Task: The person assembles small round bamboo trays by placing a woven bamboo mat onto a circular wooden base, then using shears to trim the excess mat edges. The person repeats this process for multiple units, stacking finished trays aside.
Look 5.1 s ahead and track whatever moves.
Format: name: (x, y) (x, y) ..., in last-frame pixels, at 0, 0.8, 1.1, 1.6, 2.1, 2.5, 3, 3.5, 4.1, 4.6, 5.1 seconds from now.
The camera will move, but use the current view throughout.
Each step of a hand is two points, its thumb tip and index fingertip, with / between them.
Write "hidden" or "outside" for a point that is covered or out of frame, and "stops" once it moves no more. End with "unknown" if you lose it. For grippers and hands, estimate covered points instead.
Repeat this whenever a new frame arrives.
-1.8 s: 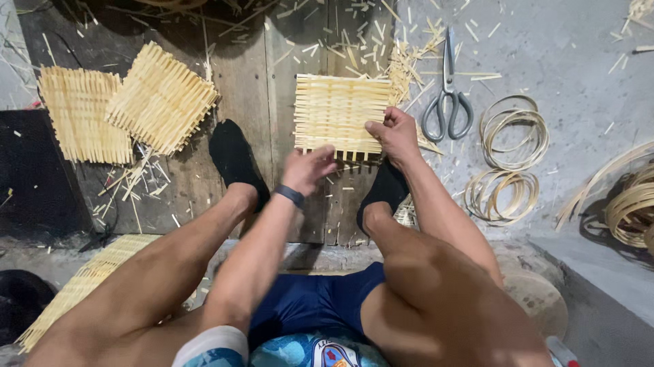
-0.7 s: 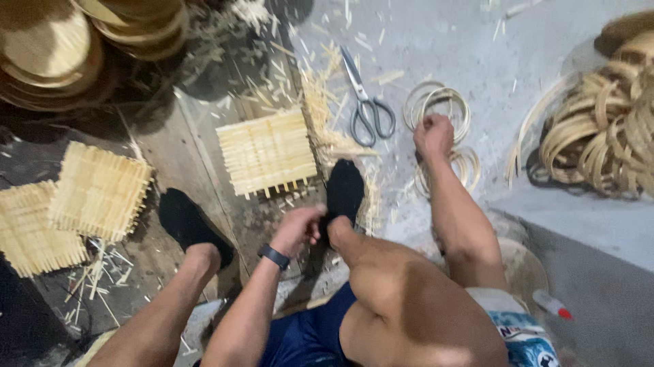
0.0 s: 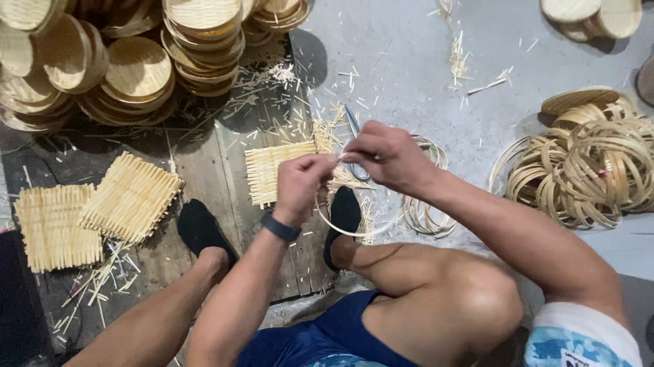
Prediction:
woven bamboo mat: (274, 171) (274, 171) (274, 171) (274, 171) (274, 171) (274, 171) (274, 171) (274, 171) (298, 178) (294, 177) (293, 174)
thin bamboo ring: (358, 197) (297, 206) (270, 163) (275, 181) (283, 184) (283, 184) (286, 177) (285, 180) (298, 183) (294, 181) (292, 175)
left hand: (331, 154)/(336, 161) (246, 144)/(265, 168) (223, 146)/(231, 153) (243, 150)/(239, 163) (255, 184)/(251, 182) (257, 187)/(251, 184) (261, 181)/(253, 178) (261, 179)/(255, 177) (289, 154)/(288, 154) (287, 152)/(281, 158) (288, 155)/(283, 153)
right hand: (345, 160)/(346, 151) (264, 175)/(267, 159) (304, 128)/(294, 146) (294, 140)/(303, 158) (305, 174)/(309, 169) (308, 176)/(311, 171) (308, 171)/(311, 166) (308, 171)/(310, 167) (296, 200)/(297, 211) (310, 167)/(314, 170) (315, 154)/(320, 158)

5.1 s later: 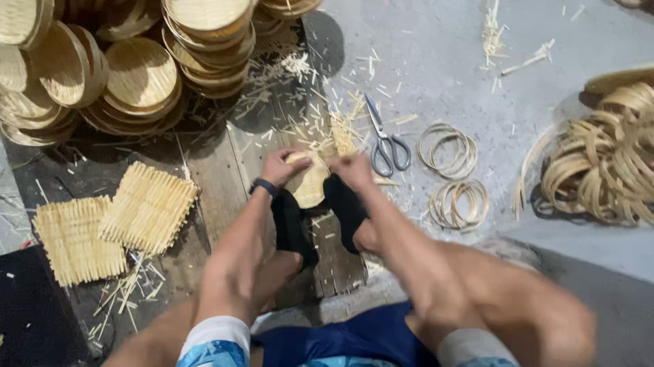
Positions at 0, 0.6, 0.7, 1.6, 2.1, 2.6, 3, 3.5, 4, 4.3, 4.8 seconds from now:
large metal shears: (383, 139) (388, 143) (384, 145) (347, 170) (348, 166) stops
left hand: (304, 159)/(299, 156) (307, 197)/(298, 183) (311, 194)/(296, 174) (325, 189)/(303, 162) (318, 198)/(314, 165) (320, 196)/(311, 168) (313, 197)/(311, 171) (321, 196)/(311, 170) (325, 190)/(318, 172) (317, 193)/(301, 167) (304, 196)/(312, 167)
right hand: (332, 158)/(337, 161) (390, 176)/(400, 163) (384, 178)/(395, 164) (361, 183)/(372, 171) (364, 178)/(373, 167) (367, 176)/(374, 165) (367, 176)/(378, 164) (372, 174)/(380, 162) (367, 178)/(378, 166) (370, 176)/(378, 166) (365, 180)/(378, 166)

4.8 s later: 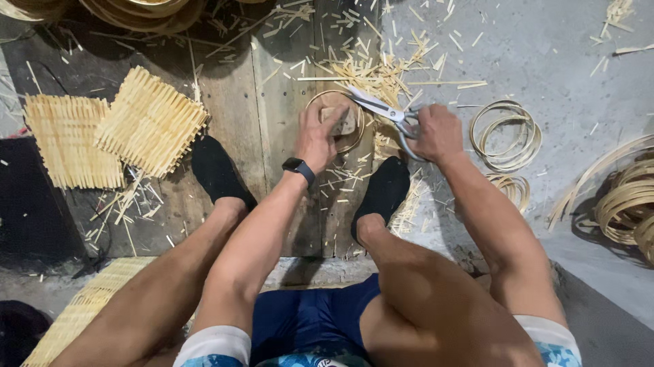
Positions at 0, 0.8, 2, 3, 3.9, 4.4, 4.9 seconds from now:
large metal shears: (396, 116) (401, 117) (442, 107) stops
round wooden base with block foot: (338, 121) (331, 116) (342, 138) (340, 126) (363, 125) (369, 146) (381, 155)
left hand: (327, 137)/(345, 106) (335, 141)/(364, 126) (339, 104)/(338, 98) (328, 148)/(330, 142) (348, 102)/(348, 100) (316, 89)/(314, 105) outside
right hand: (403, 133)/(423, 119) (407, 133)/(425, 121) (371, 124)/(374, 118) (365, 141)/(365, 144) (349, 140)/(354, 132) (371, 156)/(370, 142) (381, 160)/(377, 155)

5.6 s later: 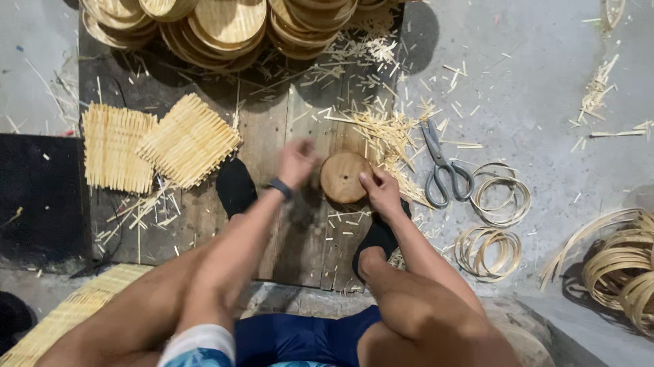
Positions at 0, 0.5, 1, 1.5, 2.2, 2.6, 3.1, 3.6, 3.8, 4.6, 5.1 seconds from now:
round wooden base with block foot: (346, 178) (339, 157) (339, 157) (339, 157) hidden hidden hidden hidden hidden hidden hidden
woven bamboo mat: (188, 141) (184, 127) (181, 128) (182, 118) (321, 152) (198, 97) (188, 137) stops
thin bamboo ring: hidden hidden hidden hidden hidden hidden hidden hidden hidden (495, 187) (461, 184)
left hand: (307, 154)/(306, 142) (208, 154)/(194, 139) (201, 159)/(183, 141) (168, 128)/(168, 120) (306, 188)/(314, 169) (194, 143)/(186, 125) (310, 168)/(306, 162) (324, 191)/(316, 188) (328, 193)/(326, 192) (337, 202)/(336, 200) (396, 187)/(398, 181)
right hand: (364, 175)/(364, 172) (363, 171)/(358, 176) (365, 173)/(359, 181) (369, 173)/(362, 178) (365, 164)/(358, 163) (373, 183)/(373, 181) (359, 170)/(362, 162) (362, 170)/(364, 164) (361, 170)/(363, 163) (502, 183)/(518, 182) (450, 199)/(451, 193)

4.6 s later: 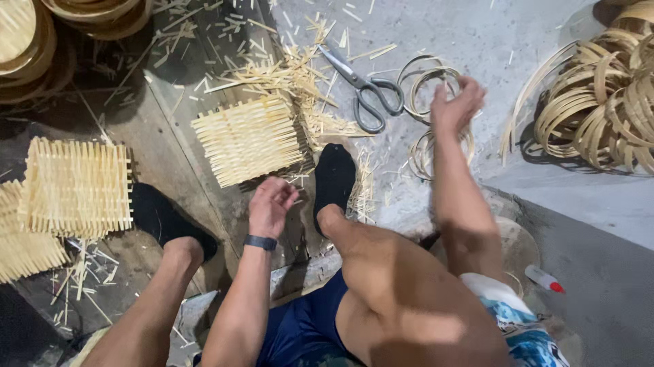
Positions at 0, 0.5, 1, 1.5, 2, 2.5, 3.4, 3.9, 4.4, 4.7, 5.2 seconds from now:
woven bamboo mat: (248, 141) (248, 141) (248, 141) (248, 141) (248, 141) (248, 141) (248, 141) (248, 141) (248, 141) (248, 141) (264, 145)
thin bamboo ring: (433, 94) (386, 114) (321, 181) (309, 193) (279, 178) (256, 181) (260, 147) (257, 141) (260, 142) stops
left hand: (279, 183)/(278, 181) (321, 147)/(324, 138) (287, 141)/(308, 139) (252, 122)/(283, 153) (233, 141)/(247, 156) (193, 149)/(202, 166) (225, 154)/(222, 151) (231, 151)/(221, 145) (232, 148)/(222, 145) (226, 145)/(220, 146) (245, 118)/(243, 114)
right hand: (439, 86)/(454, 79) (382, 135)/(381, 128) (309, 153)/(303, 142) (284, 162)/(274, 157) (299, 131)/(292, 147) (288, 143)/(292, 161) (287, 134)/(290, 126) (284, 127)/(287, 118) (284, 131)/(286, 126) (288, 131)/(291, 123) (275, 169)/(278, 179)

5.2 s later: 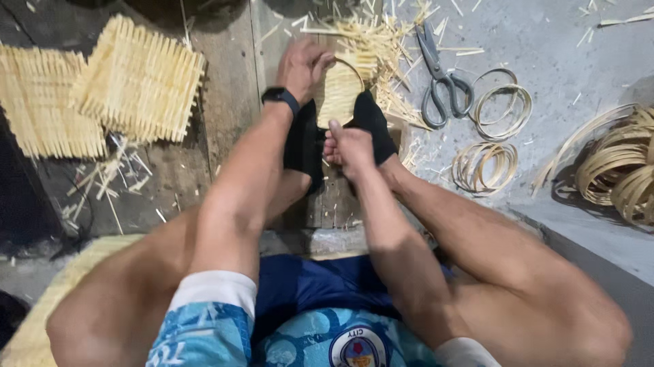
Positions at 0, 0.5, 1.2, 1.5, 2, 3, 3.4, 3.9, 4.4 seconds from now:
large metal shears: (439, 80) (439, 80) (439, 80) (439, 80) (439, 80) (443, 79) (429, 108) (414, 87) (421, 79)
round wooden base with block foot: hidden hidden hidden hidden hidden (332, 92) (349, 94) (352, 92) (346, 90)
thin bamboo ring: (333, 92) (332, 97) (336, 97) (334, 96) (337, 103) (329, 91) (347, 94) (350, 89) (344, 89)
left hand: (329, 58)/(328, 54) (330, 57)/(328, 58) (332, 58)/(330, 57) (331, 58)/(327, 59) (327, 63)/(327, 67) (343, 110)/(330, 77) (352, 118)/(361, 84) (361, 111)/(351, 73) (359, 108)/(338, 72)
right hand: (333, 121)/(331, 132) (327, 125)/(327, 137) (326, 124)/(328, 128) (335, 120)/(336, 132) (359, 82)/(362, 90) (437, 115)/(455, 99) (414, 128)/(433, 123) (415, 109)/(426, 100) (414, 106)/(431, 95)

